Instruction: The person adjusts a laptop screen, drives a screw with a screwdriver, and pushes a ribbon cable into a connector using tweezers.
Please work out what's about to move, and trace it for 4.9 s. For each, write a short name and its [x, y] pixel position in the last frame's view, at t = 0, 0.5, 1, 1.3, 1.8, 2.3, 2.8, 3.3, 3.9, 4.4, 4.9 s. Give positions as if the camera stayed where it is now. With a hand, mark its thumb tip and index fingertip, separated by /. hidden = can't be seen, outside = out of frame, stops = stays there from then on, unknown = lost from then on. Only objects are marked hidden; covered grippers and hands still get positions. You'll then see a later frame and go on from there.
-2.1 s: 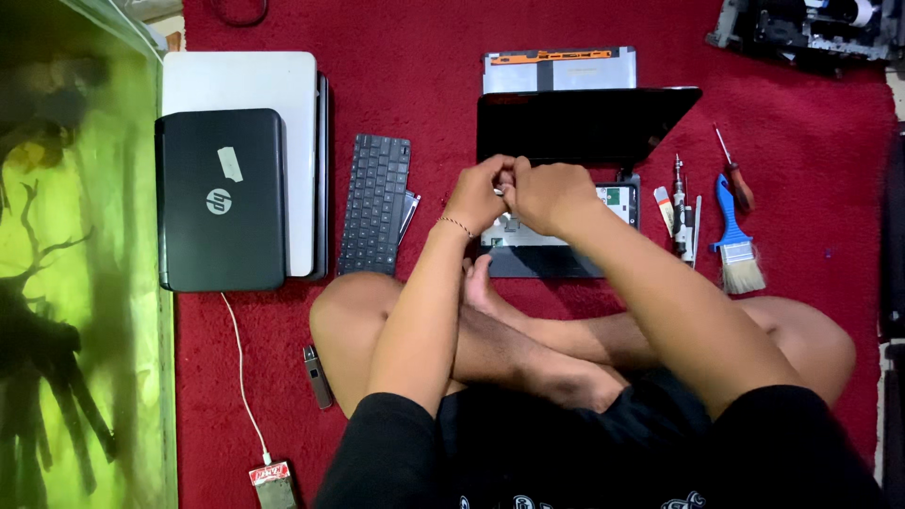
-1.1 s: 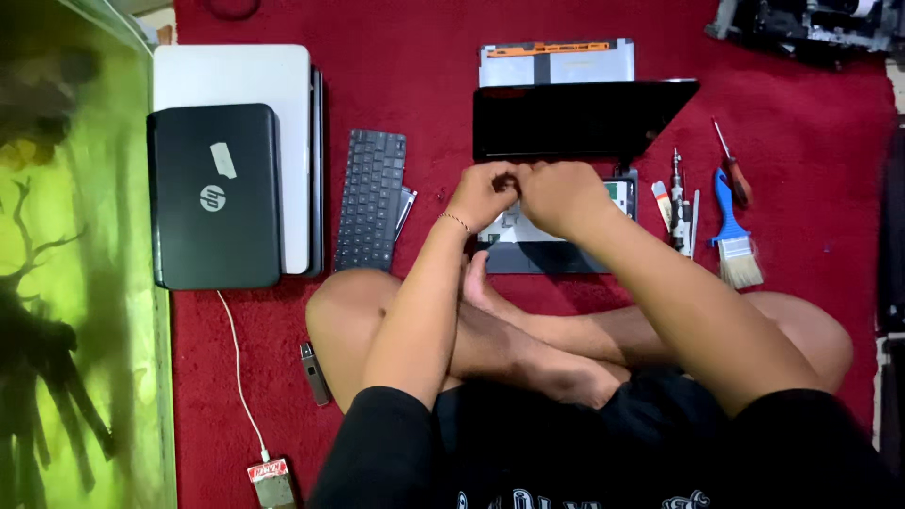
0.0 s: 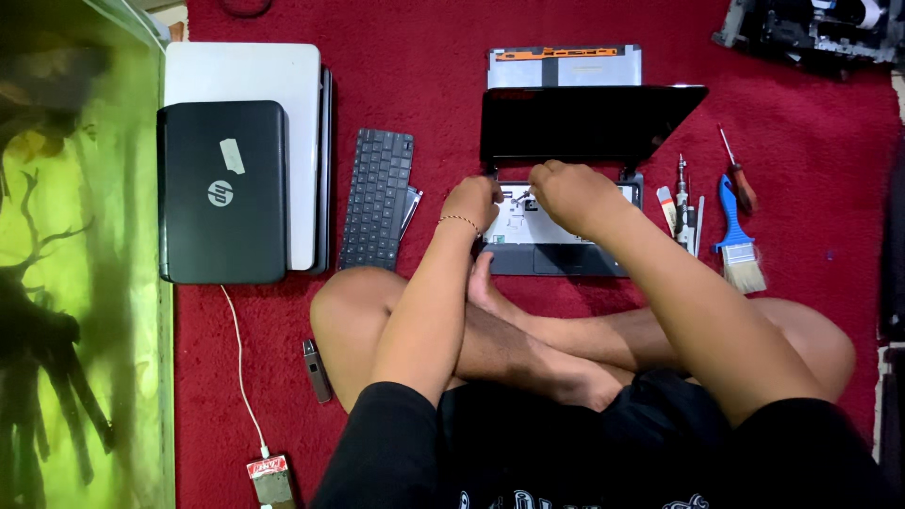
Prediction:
slim red precision screwdriver: [529, 191] [528, 191] [523, 191] [518, 187] [514, 186] [520, 188] [526, 191] [606, 209] [613, 208] [612, 210] [614, 218]
left hand: [493, 207]/[498, 204] [492, 208]/[498, 206] [493, 209]/[499, 205] [489, 201]/[499, 196] [440, 196]/[434, 200] [452, 211]/[446, 211] [454, 220]/[446, 218] [521, 197]/[530, 203] [546, 197]/[549, 212] [546, 198]/[551, 211] [548, 210]/[556, 220]
right hand: [539, 193]/[537, 180] [535, 195]/[536, 182] [529, 198]/[531, 183] [528, 184]/[539, 180] [522, 190]/[532, 178] [513, 192]/[516, 180] [533, 187]/[549, 176] [621, 207]/[630, 203] [630, 200]/[637, 204] [630, 200]/[639, 204] [629, 209]/[642, 210]

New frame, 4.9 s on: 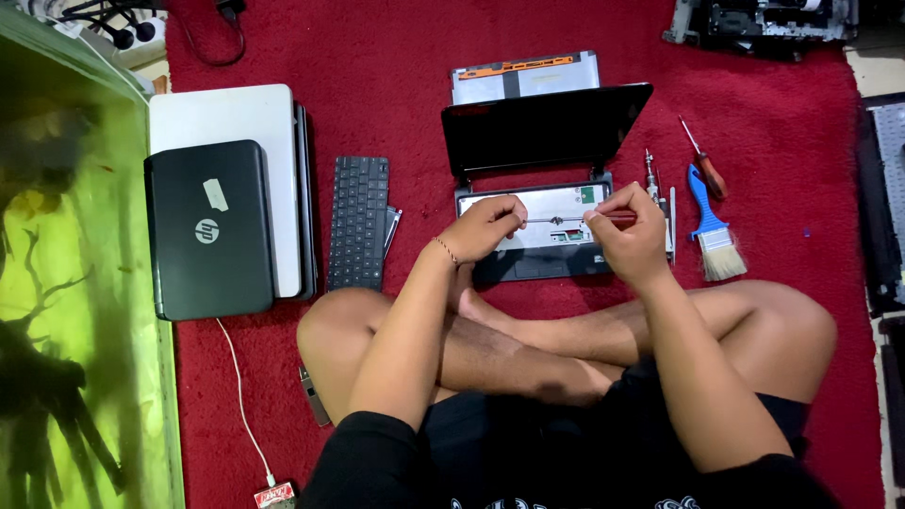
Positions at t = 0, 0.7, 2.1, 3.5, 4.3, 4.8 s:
slim red precision screwdriver: [580, 219] [618, 180] [594, 181] [608, 196] stops
left hand: [518, 218]/[527, 227] [544, 249]/[556, 218] [562, 255]/[570, 208] [567, 231]/[569, 199] [565, 218]/[565, 190] [559, 211]/[564, 205]
right hand: [592, 210]/[605, 209] [623, 179]/[634, 175] [597, 189]/[605, 176] [612, 198]/[617, 191] [614, 200]/[617, 191] [619, 201]/[619, 192]

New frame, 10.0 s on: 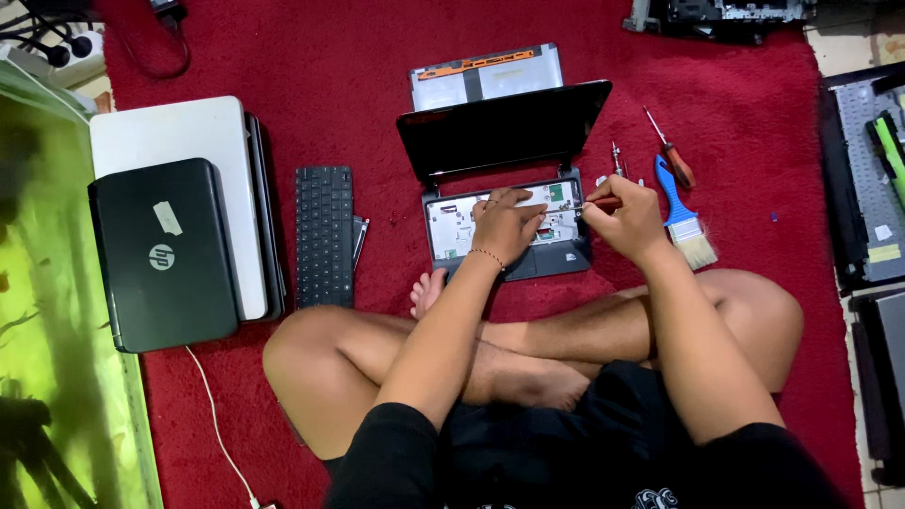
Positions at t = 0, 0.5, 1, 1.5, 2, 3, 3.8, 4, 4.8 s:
slim red precision screwdriver: [581, 206] [582, 206] [583, 206] [583, 205] [583, 205] [574, 179] [559, 171] [548, 173] [547, 177]
left hand: [539, 220]/[544, 210] [540, 220]/[546, 210] [540, 219]/[545, 209] [541, 219]/[546, 209] [541, 218]/[545, 209] [547, 228]/[543, 197] [547, 223]/[546, 194] [545, 223]/[546, 194] [549, 206]/[538, 178]
right hand: [584, 205]/[588, 198] [585, 206]/[589, 197] [585, 206]/[590, 198] [586, 205]/[590, 197] [588, 204]/[589, 194] [577, 180]/[583, 173] [559, 178]/[577, 171] [550, 170]/[564, 161] [551, 174]/[562, 158]

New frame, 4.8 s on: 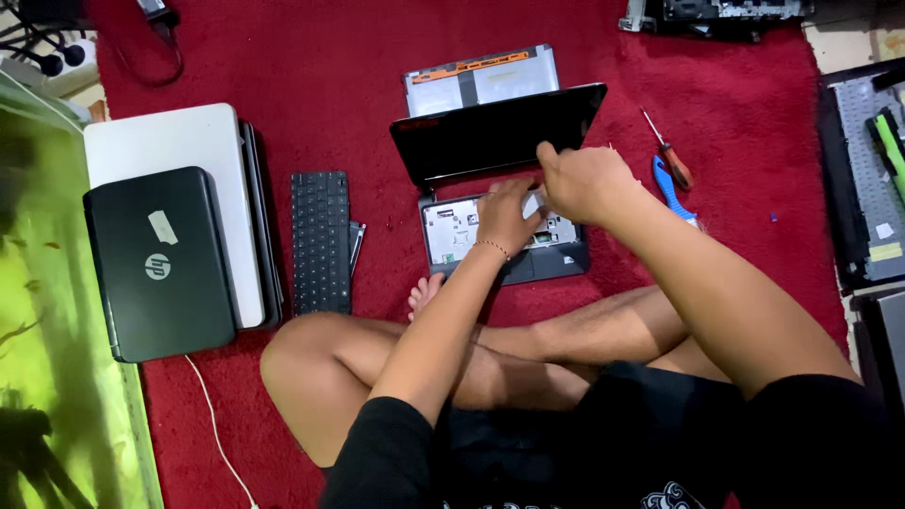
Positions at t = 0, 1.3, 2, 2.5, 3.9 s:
left hand: [544, 211]/[533, 183] [548, 188]/[552, 147] [554, 185]/[556, 174] [551, 185]/[557, 186] [553, 193]/[556, 172]
right hand: [545, 182]/[557, 165] [556, 178]/[555, 164] [566, 170]/[569, 168] stops

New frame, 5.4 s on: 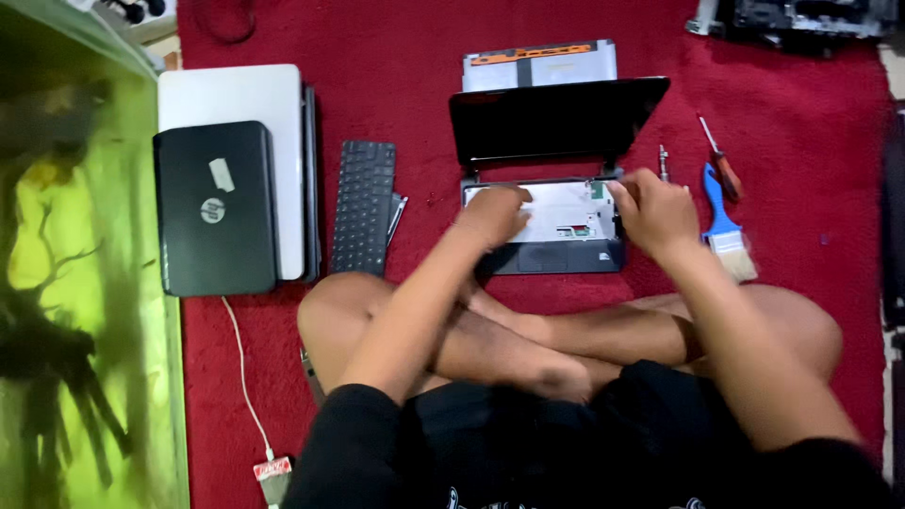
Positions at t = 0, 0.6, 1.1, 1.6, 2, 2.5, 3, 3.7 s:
slim red precision screwdriver: [605, 181] [583, 219] [593, 216] [610, 227] [599, 230] stops
left hand: [526, 215]/[529, 201] [443, 230]/[436, 224] [450, 230]/[447, 229] [536, 240]/[528, 233] [535, 222]/[531, 208] [541, 231]/[530, 220] [533, 216]/[529, 198] [544, 228]/[543, 216]
right hand: [614, 186]/[624, 186] [591, 218]/[590, 221] [603, 216]/[602, 217] [623, 229]/[627, 222] [612, 228]/[617, 222] [599, 231]/[604, 225] [609, 228]/[615, 223] [608, 228]/[614, 222]

